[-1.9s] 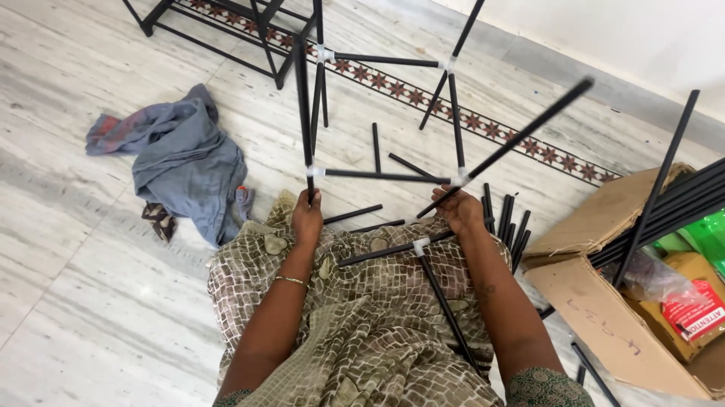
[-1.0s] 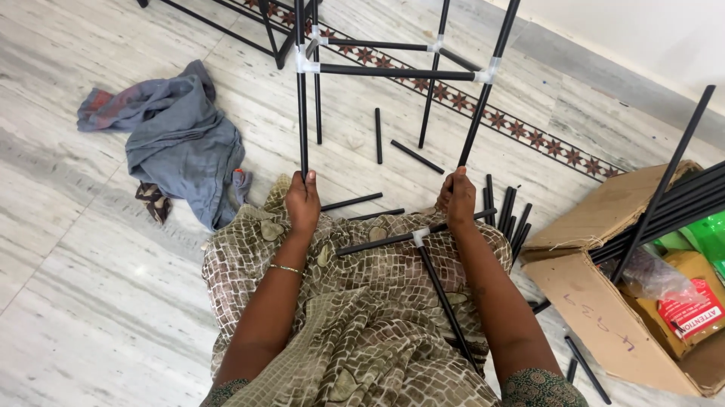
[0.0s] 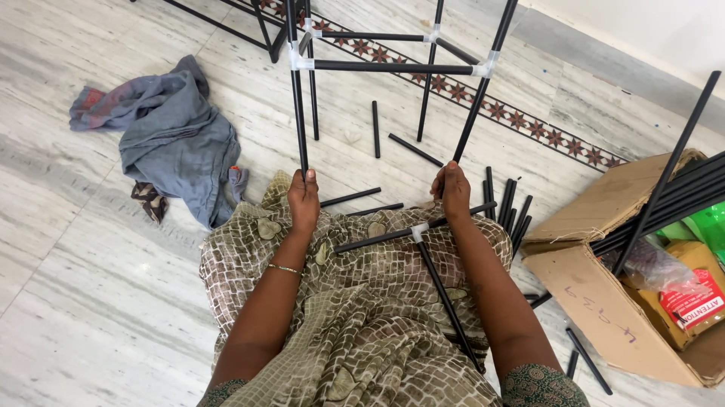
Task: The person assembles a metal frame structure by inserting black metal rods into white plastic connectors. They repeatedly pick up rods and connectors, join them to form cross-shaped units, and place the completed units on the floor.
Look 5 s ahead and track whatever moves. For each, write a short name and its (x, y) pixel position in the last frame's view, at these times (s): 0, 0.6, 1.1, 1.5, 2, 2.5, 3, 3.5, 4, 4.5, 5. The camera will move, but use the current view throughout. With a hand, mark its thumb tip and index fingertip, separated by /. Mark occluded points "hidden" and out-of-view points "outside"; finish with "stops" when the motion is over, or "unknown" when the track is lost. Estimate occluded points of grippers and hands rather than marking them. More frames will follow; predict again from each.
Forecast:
black rod frame with four white connectors: (383, 52) (385, 64) (382, 66) (387, 62) (395, 73) (394, 74) (394, 67) (379, 63) (379, 72) (382, 53) (392, 105)
left hand: (312, 171)/(315, 185) (316, 177)/(311, 174) (315, 185)/(311, 167) (318, 182)/(310, 183) (319, 183)/(313, 183) (319, 183)/(313, 184) (319, 181)/(313, 185) (316, 173)/(311, 164) (322, 178)/(301, 166) (247, 188)/(242, 177) (313, 170)/(288, 161)
right hand: (454, 164)/(440, 179) (430, 180)/(433, 185) (425, 193)/(430, 188) (426, 186)/(431, 179) (427, 185)/(434, 178) (427, 185)/(434, 177) (427, 186)/(434, 178) (423, 191)/(427, 187) (423, 189)/(435, 173) (552, 184)/(523, 174) (473, 167)/(471, 155)

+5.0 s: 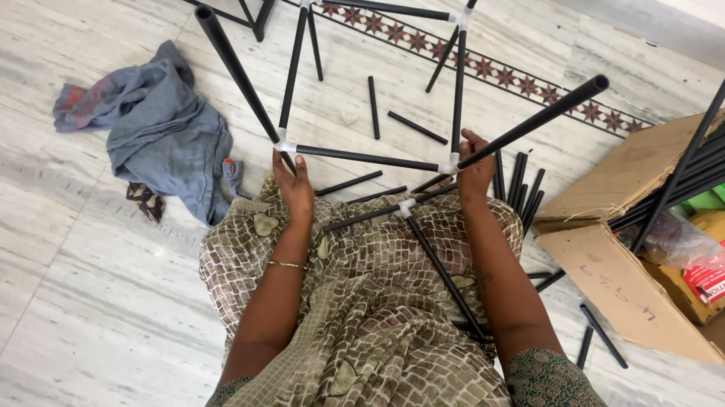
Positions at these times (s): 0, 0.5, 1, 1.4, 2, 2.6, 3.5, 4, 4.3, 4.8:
black rod frame with four white connectors: (376, 84) (365, 70) (352, 10) stops
T-shaped black rod assembly with white connector: (407, 207) (407, 207) (376, 182) (360, 164) (310, 142) (245, 106) (303, 147) (327, 169) (322, 173) (314, 170)
short black rod: (374, 107) (374, 107) (374, 107) (374, 107) (374, 107) (374, 107) (392, 207) (388, 198) stops
left hand: (301, 158)/(275, 151) (308, 160)/(269, 149) (359, 206)/(372, 181) (348, 174)/(340, 148) (339, 165)/(337, 174) (320, 154)/(339, 150) (361, 163)/(361, 155) (361, 177)/(360, 169) (364, 177)/(366, 166) (367, 177)/(367, 161)
right hand: (464, 143)/(463, 130) (452, 171)/(444, 149) (412, 192)/(407, 176) (396, 174)/(401, 166) (457, 134)/(452, 129) (382, 154)/(381, 139) (409, 211)/(398, 222) (404, 217)/(397, 210) (409, 223)/(407, 217) (407, 217)/(412, 203)

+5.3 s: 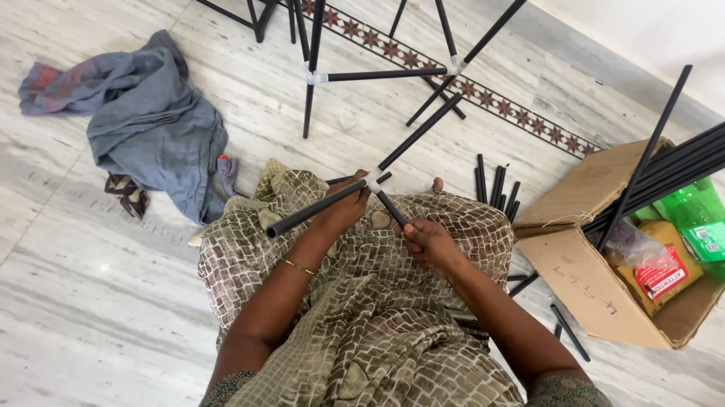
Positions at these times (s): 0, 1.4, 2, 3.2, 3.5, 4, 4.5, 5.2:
T-shaped black rod assembly with white connector: (373, 180) (348, 182) (276, 191) (226, 162) (263, 176) (270, 177) (258, 179) (257, 180)
short black rod: (395, 214) (365, 222) hidden (265, 185) hidden hidden hidden hidden
white plastic connector: hidden hidden hidden (406, 143) (461, 187) (428, 235) (433, 207) (434, 217)
left hand: (372, 186)/(371, 176) (366, 198)/(377, 183) (284, 180)/(284, 183) (235, 175)/(246, 184) (284, 190)/(276, 189) (292, 190)/(283, 191) (272, 186)/(267, 196) (271, 184)/(267, 198)
right hand: (408, 225)/(398, 234) (364, 249)/(366, 238) (368, 242)/(367, 233) (408, 151)/(406, 135) (488, 175)/(457, 164) (412, 234)/(408, 214) (441, 218)/(438, 192) (440, 213)/(429, 199)

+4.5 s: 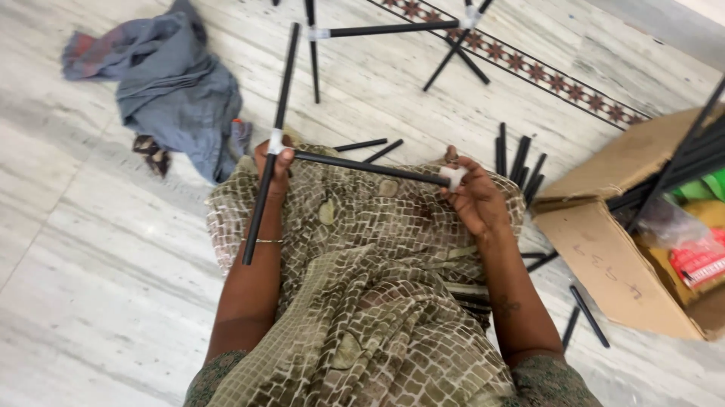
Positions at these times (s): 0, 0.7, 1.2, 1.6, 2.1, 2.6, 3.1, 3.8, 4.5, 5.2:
T-shaped black rod assembly with white connector: (276, 144) (275, 144) (274, 144) (274, 145) (281, 134) (227, 176) (214, 162) (223, 157) (238, 130) (236, 115)
white plastic connector: (453, 176) (454, 187) (449, 188) (455, 195) (444, 182) (404, 192) (377, 183) (389, 188) (370, 206) (365, 203)
left hand: (289, 151)/(286, 161) (288, 148)/(286, 162) (290, 148)/(283, 163) (292, 150)/(286, 164) (302, 146)/(287, 131) (372, 202)/(365, 164) (346, 176)/(351, 174) (361, 184)/(368, 183) (311, 154)/(331, 163) (301, 148)/(319, 169)
right hand: (461, 188)/(459, 161) (460, 183)/(450, 168) (450, 191)/(444, 169) (453, 193)/(442, 181) (447, 173)/(436, 173) (400, 188)/(390, 180) (521, 175)/(532, 171) (441, 181)/(436, 189) (374, 200)/(376, 212) (363, 211)/(357, 199)

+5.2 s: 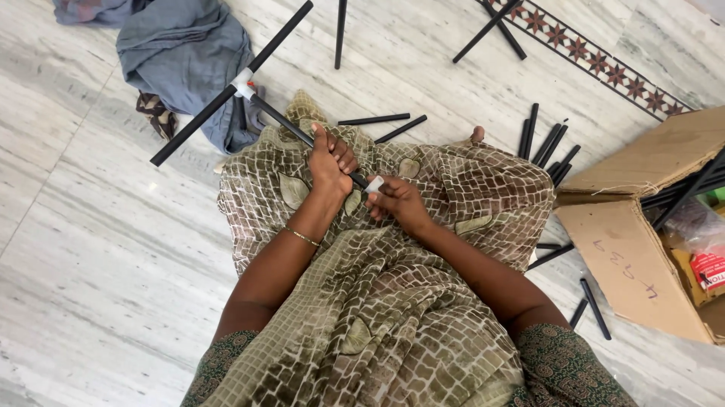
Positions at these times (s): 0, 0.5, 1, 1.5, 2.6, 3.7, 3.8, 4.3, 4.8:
right hand: (374, 194)/(368, 180) (374, 199)/(378, 168) (377, 198)/(378, 179) (366, 205)/(378, 167) (380, 187)/(373, 187) (380, 194)/(385, 177) (382, 189)/(381, 181) stops

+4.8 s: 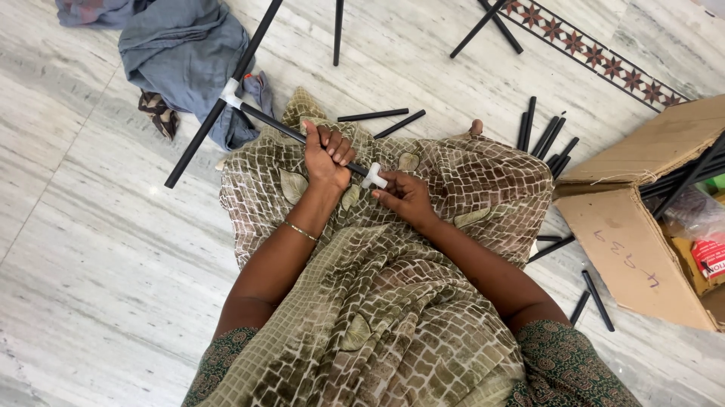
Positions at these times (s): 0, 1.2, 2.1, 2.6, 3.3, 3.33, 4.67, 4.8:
T-shaped black rod assembly with white connector: (231, 93) (226, 92) (226, 84) (220, 85) (213, 76) (212, 73) (317, 13) (359, 23)
white plastic connector: (374, 176) (380, 163) (376, 168) (373, 171) (368, 182) (368, 182) (371, 177) (374, 182)
left hand: (302, 121)/(324, 142) (297, 118)/(320, 141) (295, 118)/(317, 141) (291, 117)/(314, 139) (294, 115)/(318, 137) (297, 114)/(320, 138) (351, 123)/(381, 152) (366, 131)/(404, 155)
right hand: (378, 194)/(378, 177) (368, 197)/(372, 177) (379, 137)/(379, 130) (387, 165)/(369, 157) (378, 173)/(367, 170) (378, 174)/(367, 170) (373, 190)/(366, 166) (378, 185)/(371, 171)

